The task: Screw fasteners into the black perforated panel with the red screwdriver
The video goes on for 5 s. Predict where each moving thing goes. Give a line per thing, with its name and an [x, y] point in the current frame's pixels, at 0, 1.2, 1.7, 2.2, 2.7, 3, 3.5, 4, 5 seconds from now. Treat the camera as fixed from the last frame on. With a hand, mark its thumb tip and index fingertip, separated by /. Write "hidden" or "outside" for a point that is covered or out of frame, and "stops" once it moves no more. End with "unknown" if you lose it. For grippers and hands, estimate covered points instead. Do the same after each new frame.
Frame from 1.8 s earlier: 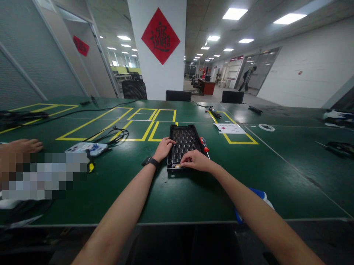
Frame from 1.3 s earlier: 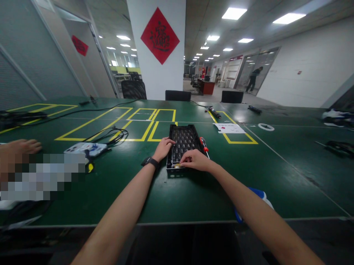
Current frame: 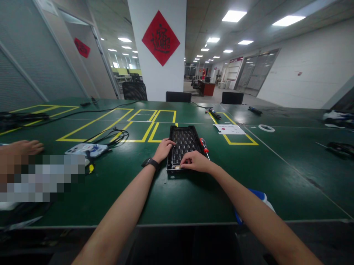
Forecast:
red and black screwdriver: [205, 147] [205, 147] [205, 147] [205, 147] [205, 147] [205, 147] [205, 147] [205, 147] [205, 128]
left hand: [170, 144]/[175, 145] [169, 143]/[169, 139] [169, 143]/[170, 140] [170, 143]/[170, 139] [170, 143]/[170, 140] [169, 143]/[170, 140] [170, 143]/[170, 140] [169, 145]/[170, 141] [171, 149]/[174, 142]
right hand: [182, 167]/[182, 166] [195, 149]/[191, 149] [195, 145]/[194, 145] [183, 153]/[183, 153] [176, 164]/[175, 163] [176, 165]/[175, 166] [176, 166]/[175, 166] [191, 144]/[191, 145] [204, 136]/[204, 142]

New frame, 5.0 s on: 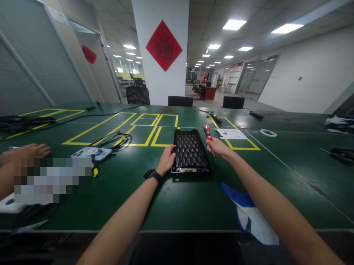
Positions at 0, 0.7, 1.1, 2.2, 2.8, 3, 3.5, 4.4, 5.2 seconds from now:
red and black screwdriver: [209, 136] [199, 138] [199, 138] [199, 139] [199, 139] [198, 139] [199, 139] [197, 139] [195, 138]
left hand: [173, 154]/[176, 146] [187, 160]/[185, 158] [187, 159]/[186, 160] stops
right hand: [206, 141]/[206, 147] [190, 146]/[189, 145] [194, 145]/[189, 143] stops

